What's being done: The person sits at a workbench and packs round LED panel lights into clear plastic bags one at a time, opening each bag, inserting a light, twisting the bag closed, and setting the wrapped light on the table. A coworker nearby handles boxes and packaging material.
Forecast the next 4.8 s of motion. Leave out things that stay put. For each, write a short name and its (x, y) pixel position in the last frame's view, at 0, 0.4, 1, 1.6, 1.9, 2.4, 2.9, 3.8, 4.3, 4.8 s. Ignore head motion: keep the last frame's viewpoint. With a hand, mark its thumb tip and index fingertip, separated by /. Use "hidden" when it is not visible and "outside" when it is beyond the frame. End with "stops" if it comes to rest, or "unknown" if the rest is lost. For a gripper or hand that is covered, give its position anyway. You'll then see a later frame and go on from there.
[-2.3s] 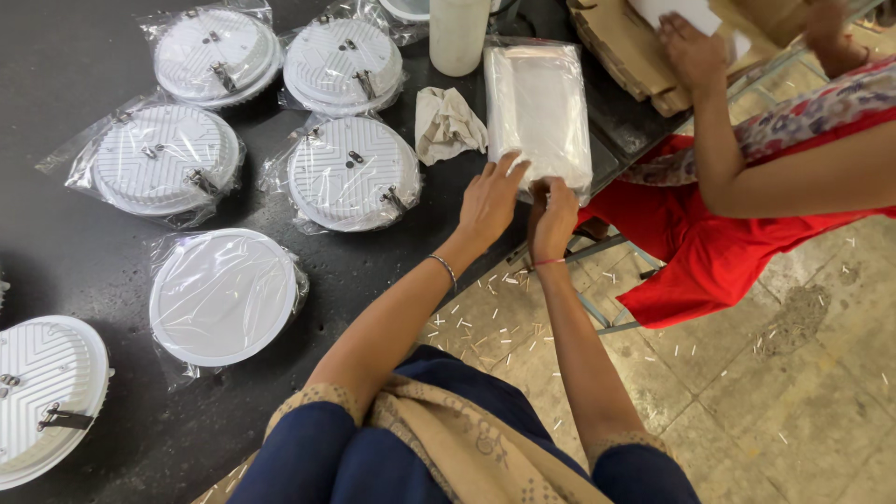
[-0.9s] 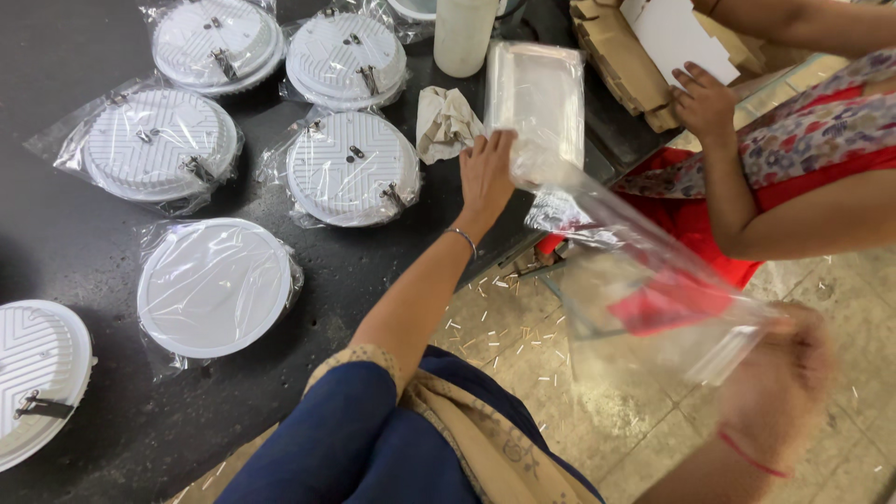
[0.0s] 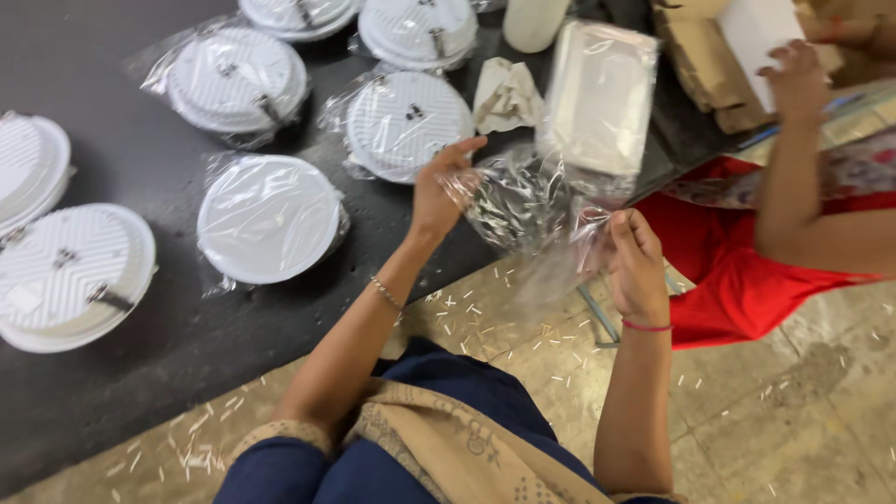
clear plastic bag: (507, 199) (299, 320) (188, 346) outside (5, 385) (151, 302) (114, 312) (134, 350) (110, 381) outside
clear plastic bag: (567, 259) (506, 263) (324, 91) (340, 102) (351, 97) stops
left hand: (478, 172)/(468, 169) (246, 211)/(262, 205) (80, 445)/(96, 443) outside outside (52, 205)/(49, 207) outside outside outside outside
right hand: (621, 215)/(608, 227) (550, 188)/(538, 201) outside (320, 18)/(317, 37) (313, 36)/(341, 58) (132, 233)/(124, 191) (208, 192)/(208, 183) (145, 238)/(144, 240) (100, 277)/(96, 282) outside

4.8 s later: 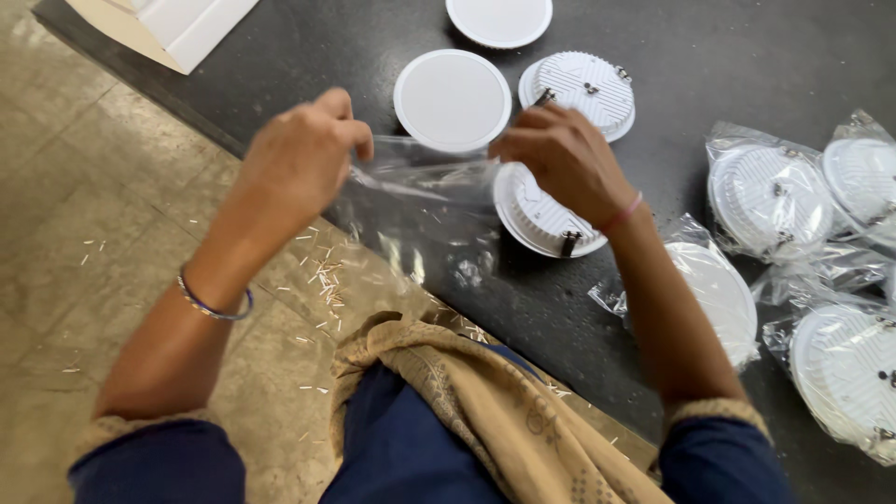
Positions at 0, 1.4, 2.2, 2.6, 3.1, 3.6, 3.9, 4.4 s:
round white LED panel light: (452, 101) (481, 71) (436, 189) (419, 195) (408, 217) (401, 207) (408, 194) (422, 147)
clear plastic bag: (417, 217) (298, 55) (319, 145) (319, 186) (325, 190) (332, 197) (381, 159) (418, 142)
left hand: (350, 143)/(360, 155) (314, 139)/(325, 72) (362, 225)/(402, 163) (400, 197)/(411, 153) (431, 147)/(426, 145) (400, 148)/(397, 144) (477, 152)/(476, 147) (381, 174)/(400, 128)
right hand: (505, 148)/(492, 154) (529, 38)/(522, 51) (498, 189)/(485, 197) (473, 183)/(461, 189) (459, 184)/(450, 189) (458, 193)/(448, 190) (465, 204)/(460, 193) (465, 184)/(467, 167)

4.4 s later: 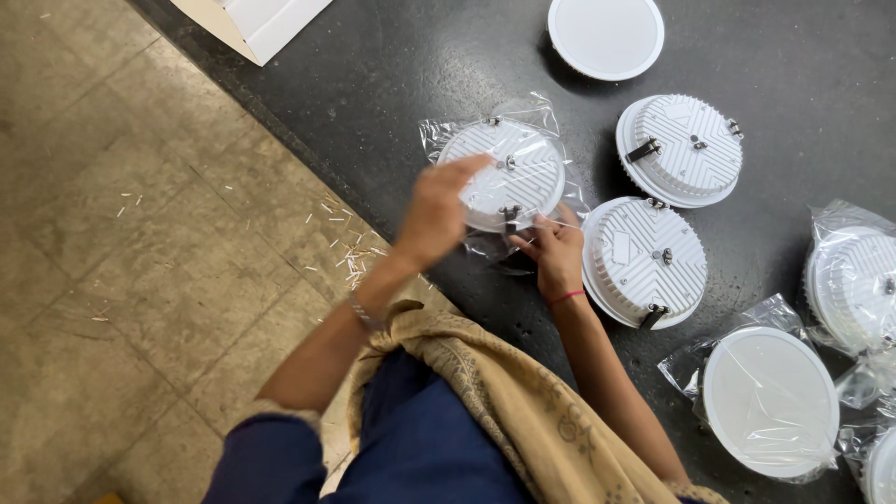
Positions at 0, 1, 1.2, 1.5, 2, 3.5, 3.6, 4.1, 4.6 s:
round white LED panel light: (501, 175) (543, 302) (554, 318) (554, 334) (582, 345) (546, 327) (544, 320) (647, 204) (846, 179)
clear plastic bag: (500, 171) (552, 282) (566, 306) (572, 330) (600, 341) (554, 322) (553, 318) (656, 209) (859, 179)
left hand: (458, 203)/(489, 160) (528, 261)/(531, 233) (549, 272)/(548, 258) (591, 284)/(586, 264) (618, 290)/(604, 267) (532, 294)/(557, 283) (525, 292)/(552, 279) (485, 212)/(476, 154) (451, 230)/(451, 190)
right hand: (539, 219)/(542, 200) (622, 269)/(593, 256) (614, 292)/(586, 270) (595, 315)/(580, 276) (602, 299)/(595, 279) (576, 265)/(561, 268) (571, 270)/(561, 269) (779, 229)/(784, 229) outside/(892, 193)

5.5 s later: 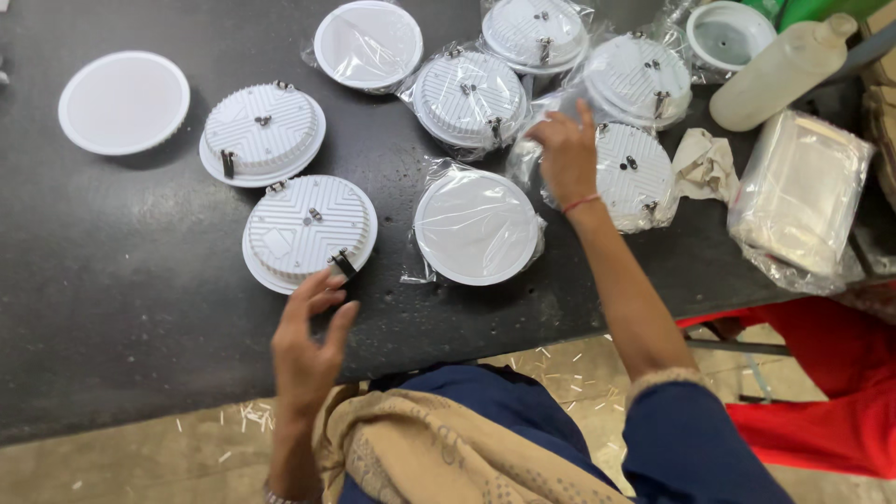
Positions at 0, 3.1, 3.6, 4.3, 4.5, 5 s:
clear plastic bag: (543, 137) (138, 280) (140, 322) (22, 310) outside outside
left hand: (353, 305)/(323, 268) (59, 218)/(54, 212) (36, 268)/(50, 263) outside outside outside
right hand: (535, 131)/(526, 136) (187, 276)/(187, 269) (206, 242)/(212, 242) (140, 230)/(134, 226) (110, 208)/(116, 213) outside

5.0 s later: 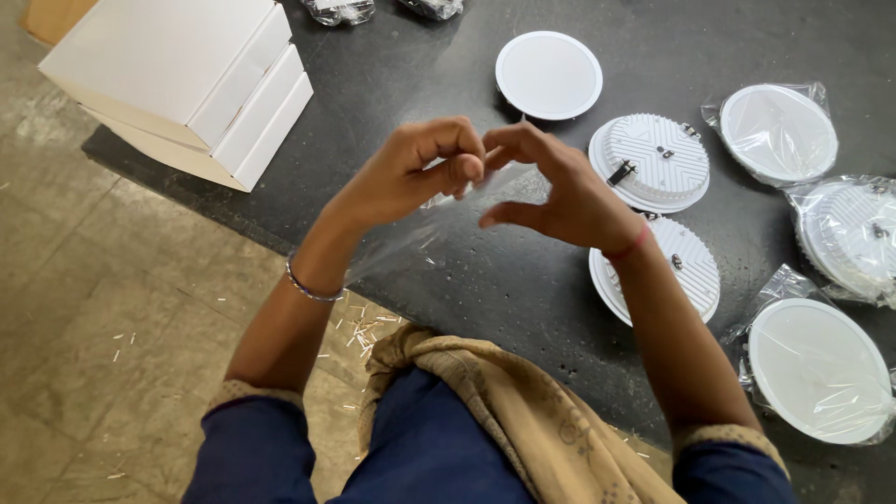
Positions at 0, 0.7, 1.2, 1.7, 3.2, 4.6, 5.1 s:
round white LED panel light: (650, 161) (650, 161) (650, 161) (651, 167) (491, 245) (454, 226) (504, 298)
clear plastic bag: (427, 227) (472, 100) (450, 155) (433, 180) (406, 200) (493, 234) (509, 263)
left hand: (472, 164)/(463, 175) (404, 119)/(409, 102) (434, 204)/(450, 188) (434, 207)/(434, 209) (479, 259)/(505, 216) (493, 183)/(486, 176) (471, 246)/(472, 236)
right hand: (492, 225)/(492, 160) (461, 200)/(514, 91) (487, 249)/(502, 190) (609, 196)/(637, 168) (548, 264)/(537, 256) (595, 245)/(590, 230) (562, 251)/(534, 250)

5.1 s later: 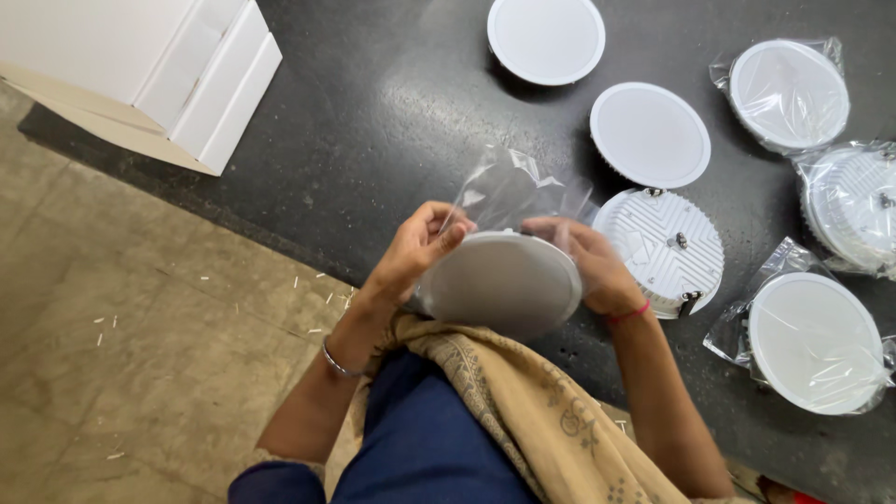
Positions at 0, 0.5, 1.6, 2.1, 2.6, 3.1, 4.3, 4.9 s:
round white LED panel light: (500, 283) (500, 287) (521, 306) (495, 290) (513, 300) (512, 298) (867, 347) (791, 316)
clear plastic bag: (504, 245) (504, 263) (535, 293) (507, 282) (517, 288) (511, 292) (846, 337) (762, 300)
left hand: (464, 229)/(463, 217) (492, 209)/(494, 210) (535, 265)/(526, 249) (602, 312)/(555, 265) (533, 252)/(527, 208) (494, 250)/(515, 249) (685, 348)/(676, 320) (703, 325)/(689, 303)
right hand: (559, 230)/(530, 228) (553, 233)/(528, 226) (537, 235)/(524, 218) (530, 225)/(526, 218) (531, 226)/(521, 221) (527, 235)/(523, 235) (797, 374)/(822, 371) outside

